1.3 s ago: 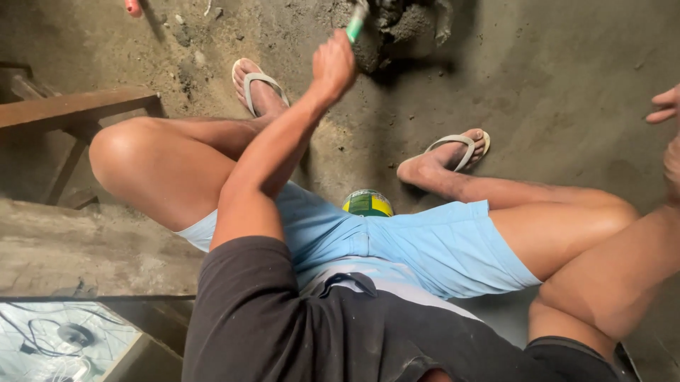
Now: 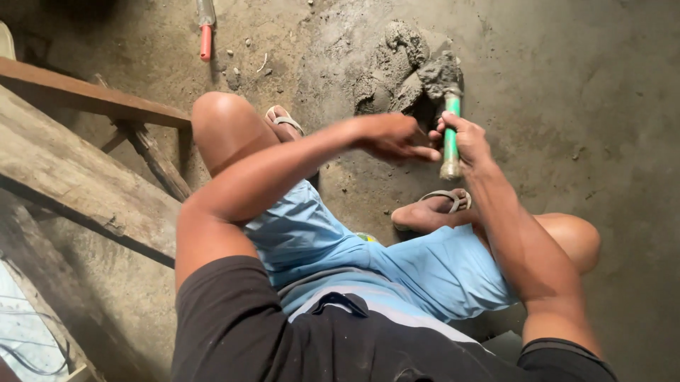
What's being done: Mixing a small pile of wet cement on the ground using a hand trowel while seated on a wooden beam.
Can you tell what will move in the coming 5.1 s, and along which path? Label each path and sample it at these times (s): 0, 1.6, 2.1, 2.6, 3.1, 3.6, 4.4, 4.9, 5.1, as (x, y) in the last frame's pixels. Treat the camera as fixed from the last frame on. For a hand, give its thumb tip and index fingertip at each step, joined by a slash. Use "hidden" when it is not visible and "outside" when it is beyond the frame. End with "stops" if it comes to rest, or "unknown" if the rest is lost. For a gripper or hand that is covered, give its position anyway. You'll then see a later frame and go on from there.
green-handled trowel: (452, 103) (425, 120) (454, 114) (419, 116) (413, 114) (423, 116) (417, 123) (410, 130) (402, 134)
left hand: (436, 152)/(420, 155) outside outside/(304, 0) (324, 2)/(292, 28) (337, 22)/(332, 6) (336, 26)/(332, 10) (342, 31)/(335, 15) (309, 6)/(304, 1) (310, 18)/(308, 21)
right hand: (440, 113)/(439, 123) (421, 165)/(425, 169) (473, 141)/(473, 127) (444, 139)/(437, 128) (431, 124)/(441, 121) (438, 121)/(448, 121) (438, 132)/(446, 127) (419, 135)/(426, 138) (409, 144)/(417, 139)

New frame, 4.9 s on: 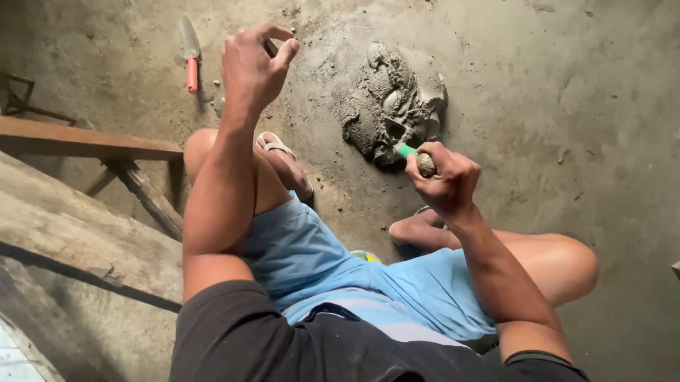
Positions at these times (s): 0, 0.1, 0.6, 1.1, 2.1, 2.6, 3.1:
green-handled trowel: (404, 150) (396, 152) (391, 164) (377, 171) (364, 118) (378, 113) (353, 150)
left hand: (298, 41)/(293, 36) (300, 51)/(298, 54) (387, 160)/(372, 183) (393, 186)/(374, 181) (374, 95)/(373, 114) (380, 113)/(366, 129) (358, 151)/(344, 165)
right hand: (414, 154)/(420, 157) (404, 161)/(412, 156) (388, 197)/(394, 179) (418, 170)/(426, 162) unknown

